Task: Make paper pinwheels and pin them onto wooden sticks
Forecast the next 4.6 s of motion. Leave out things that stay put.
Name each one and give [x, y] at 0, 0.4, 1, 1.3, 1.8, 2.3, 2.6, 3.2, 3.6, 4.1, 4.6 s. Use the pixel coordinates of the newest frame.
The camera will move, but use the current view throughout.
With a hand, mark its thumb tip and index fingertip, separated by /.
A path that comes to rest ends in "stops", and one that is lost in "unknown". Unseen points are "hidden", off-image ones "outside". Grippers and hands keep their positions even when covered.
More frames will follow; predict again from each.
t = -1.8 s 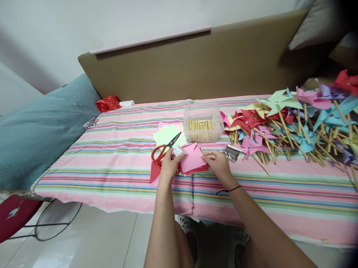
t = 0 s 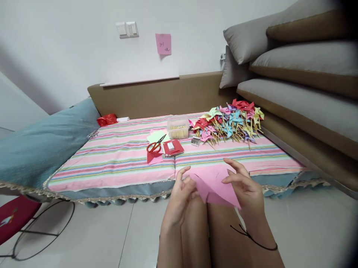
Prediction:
pink paper square (pinwheel): [213, 186] [204, 185] [200, 179] [202, 179] [200, 175] [198, 173] [199, 173] [201, 195] [203, 192] stops
left hand: [195, 177]/[191, 167] [203, 181]/[182, 167] [199, 175]/[182, 164] [203, 175]/[188, 165] [201, 174]/[190, 166] [198, 172]/[186, 167] [199, 173]/[188, 167] [197, 180]/[192, 173] [197, 177]/[201, 182] [204, 186]/[199, 183] [203, 185]/[197, 181]
right hand: [224, 178]/[223, 184] [222, 182]/[219, 179] [214, 183]/[213, 184] [208, 178]/[209, 177] [203, 176]/[206, 177] [204, 174]/[210, 162] [203, 172]/[211, 162] [202, 188]/[203, 171] [203, 186]/[206, 171] stops

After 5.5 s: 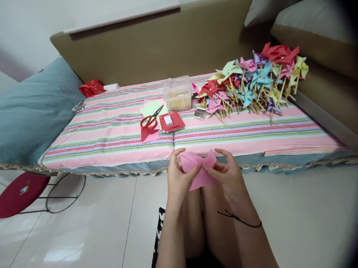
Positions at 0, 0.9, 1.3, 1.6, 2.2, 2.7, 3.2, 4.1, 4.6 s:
left hand: [203, 165]/[186, 151] [201, 167]/[186, 152] [191, 160]/[178, 150] [191, 159]/[185, 152] [198, 162]/[193, 159] [201, 163]/[191, 161] [204, 163]/[188, 158] [203, 162]/[183, 155] [200, 161]/[179, 155]

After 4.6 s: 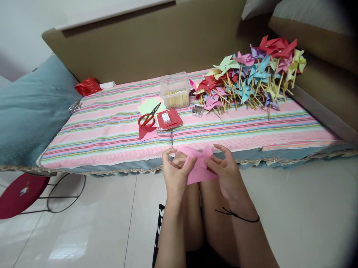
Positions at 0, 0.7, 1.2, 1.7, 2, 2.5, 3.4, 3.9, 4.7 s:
pink paper square (pinwheel): [200, 163] [199, 167] [185, 156] [187, 152] [191, 152] [195, 152] [201, 151] [202, 152] [197, 164]
left hand: [196, 158]/[176, 152] [199, 165]/[182, 153] [182, 153]/[164, 154] [184, 152]/[164, 153] [190, 154]/[169, 154] [195, 155]/[174, 155] [198, 155]/[176, 155] [200, 156]/[177, 154] [195, 165]/[181, 152]
right hand: [204, 160]/[213, 146] [200, 163]/[214, 146] [207, 164]/[203, 151] unknown

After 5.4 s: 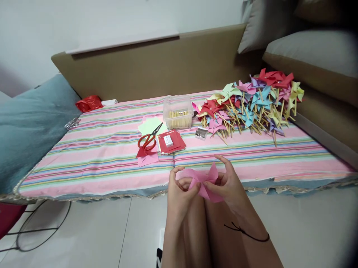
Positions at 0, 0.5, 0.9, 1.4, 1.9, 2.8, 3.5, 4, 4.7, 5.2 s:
pink paper square (pinwheel): [201, 181] [177, 123] [184, 127] [186, 127] [177, 123] [193, 124] [195, 123] [193, 126] [197, 127] [193, 129]
left hand: [202, 183]/[185, 170] [175, 123]/[161, 123] [181, 127]/[170, 128] [183, 127]/[172, 129] [175, 125]/[162, 129] [192, 125]/[180, 124] [195, 124]/[182, 121] [195, 125]/[183, 120] [195, 125]/[183, 120] [192, 128]/[181, 121]
right hand: [203, 182]/[214, 157] [202, 130]/[200, 133] [199, 135]/[198, 137] [199, 130]/[200, 132] [202, 150]/[200, 151] [199, 127]/[198, 127] [197, 127]/[197, 127] [197, 128]/[197, 128] [196, 125]/[208, 117] [191, 127]/[200, 120]

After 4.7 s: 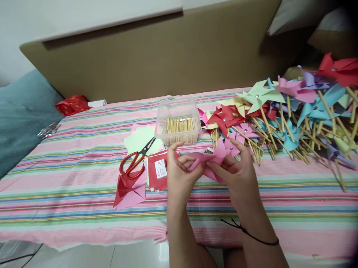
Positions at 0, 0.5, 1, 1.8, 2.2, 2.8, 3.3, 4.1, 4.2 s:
pink paper square (pinwheel): [209, 161] [202, 163] [159, 164] [145, 161] [145, 161] [162, 161] [180, 162] [185, 179] [183, 178]
wooden stick: hidden hidden hidden hidden hidden [189, 149] [197, 155] [212, 170] [211, 170]
left hand: [207, 161]/[185, 145] [202, 167]/[181, 147] [151, 162]/[133, 155] [138, 164]/[126, 162] [138, 164]/[127, 162] [154, 160]/[143, 155] [176, 156]/[169, 147] [178, 159]/[175, 147] [176, 160]/[174, 149]
right hand: [209, 160]/[229, 139] [199, 162]/[214, 142] [181, 135]/[184, 129] [174, 130]/[178, 129] [171, 131]/[175, 132] [186, 149]/[183, 147] [199, 160]/[194, 159] [213, 172]/[207, 165] [213, 173]/[206, 166]

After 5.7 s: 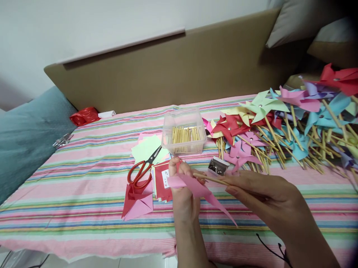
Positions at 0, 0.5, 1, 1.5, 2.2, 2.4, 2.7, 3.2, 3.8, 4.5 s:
pink paper square (pinwheel): [196, 189] [194, 197] [194, 196] [192, 171] [200, 152] [202, 151] [205, 149] [210, 140] [204, 131] [319, 70]
wooden stick: [221, 182] [222, 189] [222, 190] [230, 177] [214, 173] [215, 171] [216, 171] [218, 164] [210, 154] [322, 103]
small metal pin: hidden hidden hidden hidden [199, 152] [202, 151] [204, 149] [210, 140] [204, 131] [319, 70]
left hand: [194, 176]/[179, 161] [185, 174]/[181, 163] [186, 173]/[179, 161] [188, 167]/[171, 160] [183, 160]/[177, 160] [191, 160]/[181, 159] [200, 160]/[189, 159] [219, 166]/[213, 164] [211, 158]/[206, 154] [238, 163]/[232, 158]
right hand: [227, 188]/[218, 178] [228, 195]/[216, 185] [226, 194]/[217, 187] [235, 183]/[229, 174] [215, 181]/[212, 181] [217, 181]/[214, 181] [217, 180]/[215, 183] [217, 174]/[215, 175] [214, 171]/[215, 179] [324, 113]/[322, 125]

